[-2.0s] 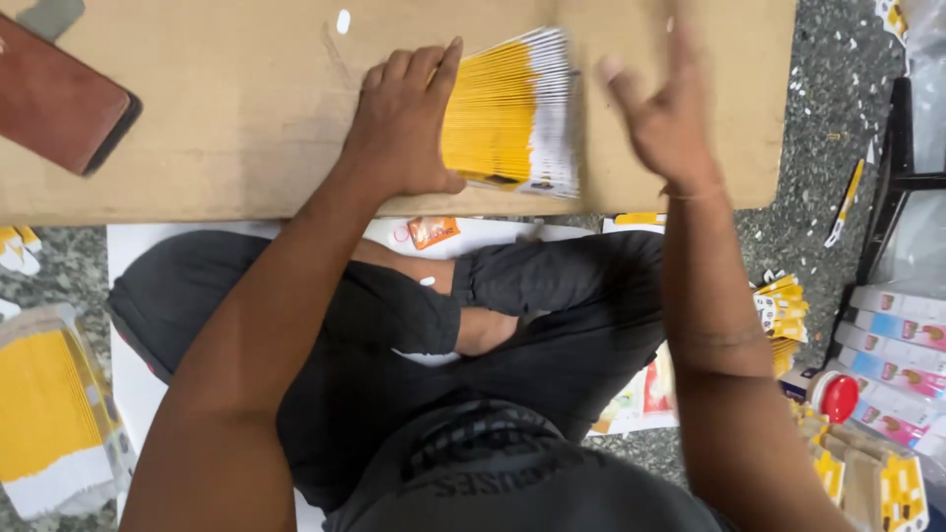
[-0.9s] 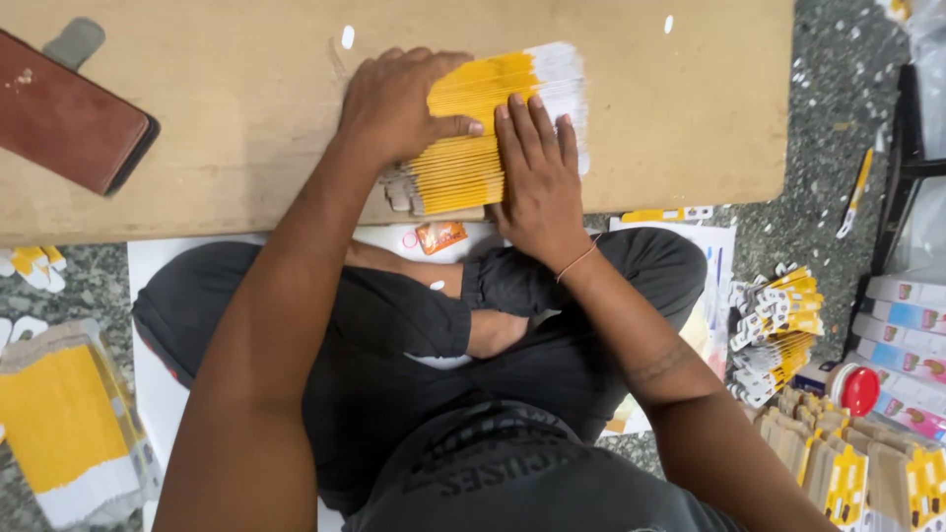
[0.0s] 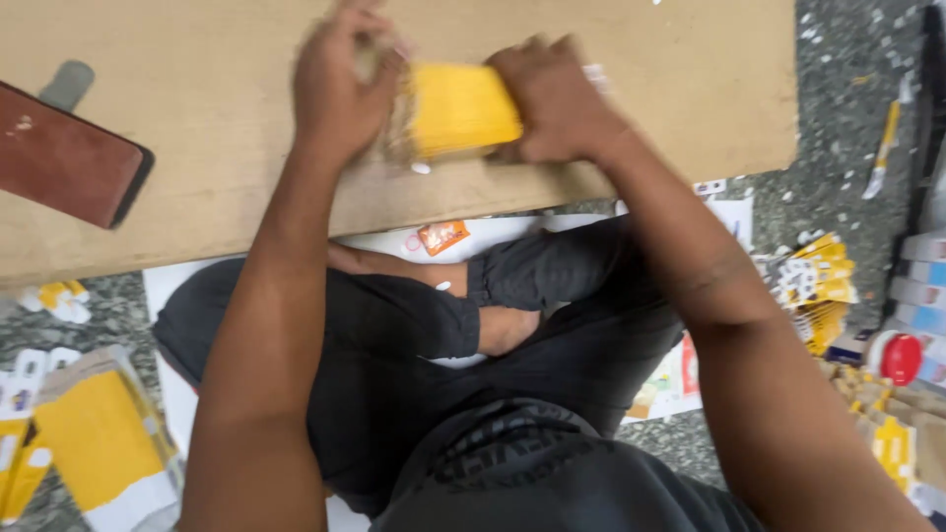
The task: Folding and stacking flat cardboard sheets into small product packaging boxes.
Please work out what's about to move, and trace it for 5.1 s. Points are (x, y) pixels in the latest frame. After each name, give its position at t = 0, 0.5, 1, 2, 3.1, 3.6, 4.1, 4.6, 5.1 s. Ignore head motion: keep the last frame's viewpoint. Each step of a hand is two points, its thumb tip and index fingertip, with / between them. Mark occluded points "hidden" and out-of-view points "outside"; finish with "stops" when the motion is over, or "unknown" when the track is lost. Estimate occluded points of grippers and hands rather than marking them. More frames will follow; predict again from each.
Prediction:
thick stack of yellow and white flat cartons: (488, 106) (563, 64) (511, 85) (488, 82) (487, 89) (489, 91) (492, 94) stops
left hand: (411, 60)/(393, 19) (350, 36)/(349, 24) (496, 143)/(470, 20) (506, 106)/(458, 9) (484, 111)/(454, 3) (481, 111)/(452, 5) (477, 111)/(455, 8) (469, 114)/(454, 11) (460, 115)/(451, 13)
right hand: (501, 155)/(494, 68) (552, 114)/(579, 42) (505, 141)/(538, 64) (509, 116)/(524, 61) (508, 123)/(529, 81) (516, 120)/(531, 80) (506, 123)/(528, 88) (501, 122)/(524, 92) (492, 125)/(517, 91)

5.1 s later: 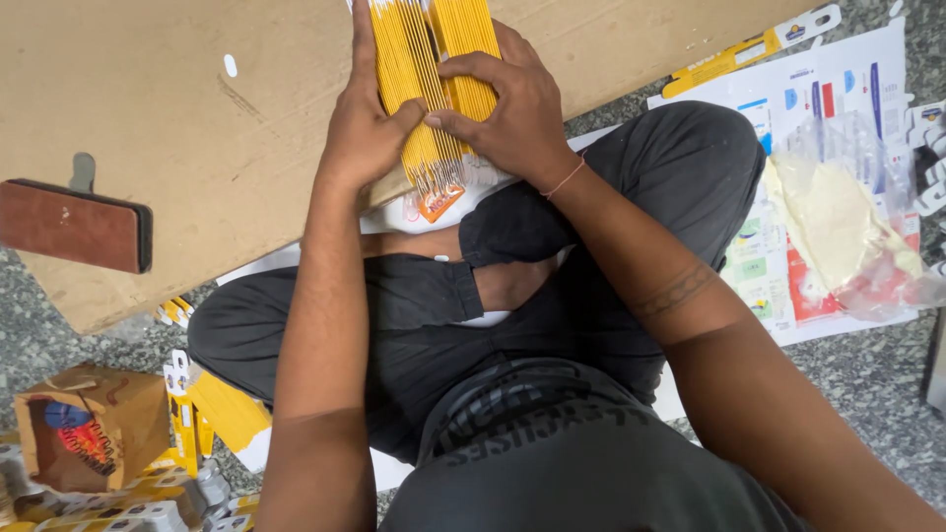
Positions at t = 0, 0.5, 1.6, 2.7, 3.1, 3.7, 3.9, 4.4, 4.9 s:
thick stack of yellow and white flat cartons: (433, 71) (437, 74) (445, 74) (448, 81) stops
left hand: (416, 106)/(351, 6) (419, 107)/(357, 7) (419, 114)/(371, 10) (424, 108)/(375, 23) (419, 111)/(379, 20) (417, 114)/(379, 27) (416, 122)/(389, 23) (419, 121)/(377, 26) (415, 124)/(373, 23)
right hand: (432, 120)/(446, 70) (436, 113)/(439, 75) (444, 119)/(434, 80) (430, 126)/(439, 87) (429, 140)/(442, 85) (449, 124)/(444, 55) (447, 122)/(433, 75) (425, 134)/(437, 80) (440, 129)/(439, 79)

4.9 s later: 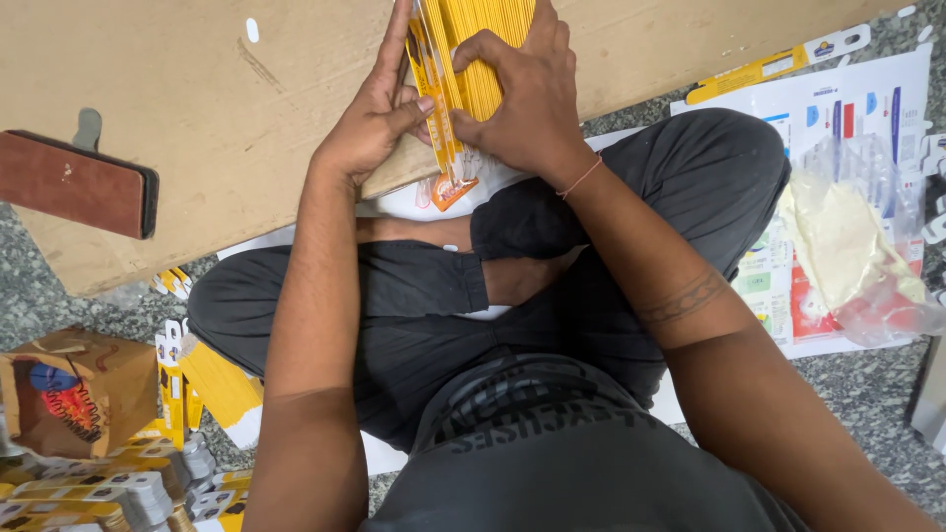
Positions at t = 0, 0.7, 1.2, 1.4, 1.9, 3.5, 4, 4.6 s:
thick stack of yellow and white flat cartons: (476, 66) outside outside outside outside outside outside outside
small bunch of yellow flat cartons: (173, 281) (173, 281) (173, 281) (173, 281) (173, 281) (173, 281) (128, 320) (67, 374)
left hand: (430, 110)/outside (480, 26)/outside outside outside (161, 410)/(151, 395) unknown
right hand: (458, 117)/(464, 65) (482, 79)/outside (549, 27)/outside outside (514, 40)/(515, 3) (534, 3)/outside (515, 34)/outside (478, 10)/outside

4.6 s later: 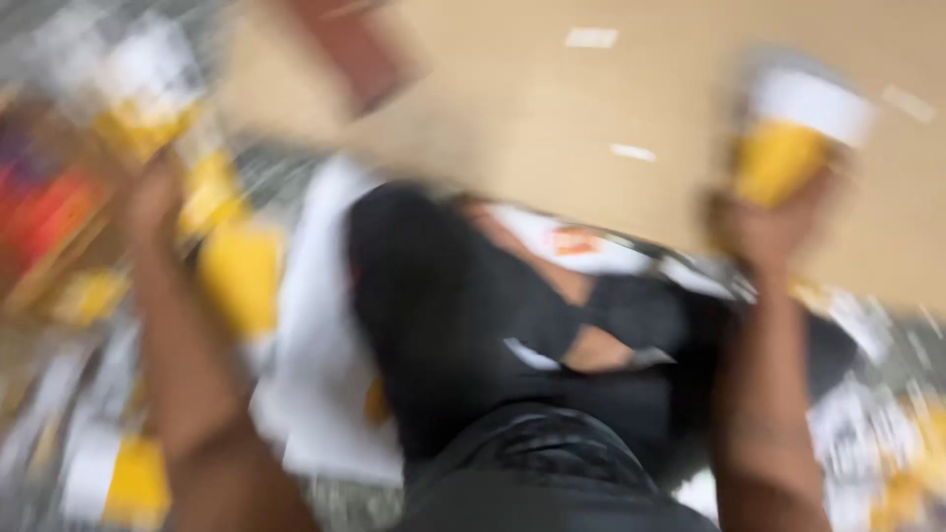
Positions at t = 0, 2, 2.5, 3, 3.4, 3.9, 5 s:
thick stack of yellow and white flat cartons: (780, 160) (777, 110) (810, 94) (758, 105) (773, 118) (755, 106) (742, 157)
small bunch of yellow flat cartons: (148, 106) hidden hidden (644, 149) (653, 132) (669, 136) hidden
right hand: (732, 194)/(824, 156) (707, 142)/(817, 89) (720, 127)/(840, 77) (684, 142)/(791, 86) (705, 148)/(807, 100) (703, 121)/(798, 83) (693, 211)/(787, 95)

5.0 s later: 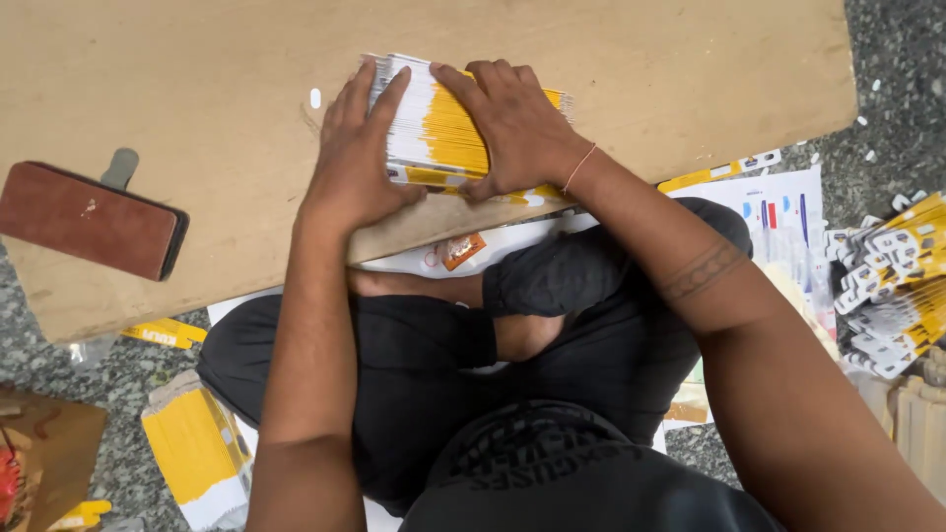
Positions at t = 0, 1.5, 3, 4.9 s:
thick stack of yellow and white flat cartons: (461, 130) (473, 134) (441, 149) (419, 171)
left hand: (422, 201)/(399, 67) (440, 158)/(436, 160) (401, 95)/(405, 103) (28, 331)/(30, 329)
right hand: (471, 195)/(442, 63) (488, 208)/(453, 75) (462, 200)/(423, 107) (455, 212)/(416, 127)

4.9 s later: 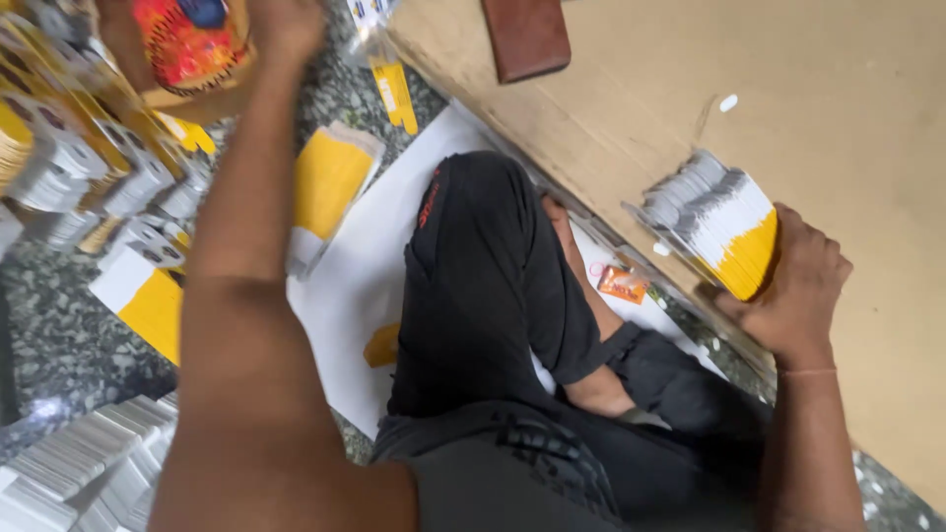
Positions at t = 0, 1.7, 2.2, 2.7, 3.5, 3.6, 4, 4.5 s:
thick stack of yellow and white flat cartons: (732, 244) (752, 191) (784, 184) (757, 209) (843, 276) (851, 286) (824, 289) (823, 311)
right hand: (713, 293)/(778, 221) (707, 185)/(813, 129) (707, 213)/(843, 146) (704, 248)/(811, 163) (866, 272)/outside (836, 278)/(929, 252) (762, 312)/(856, 287) (770, 326)/(879, 310)

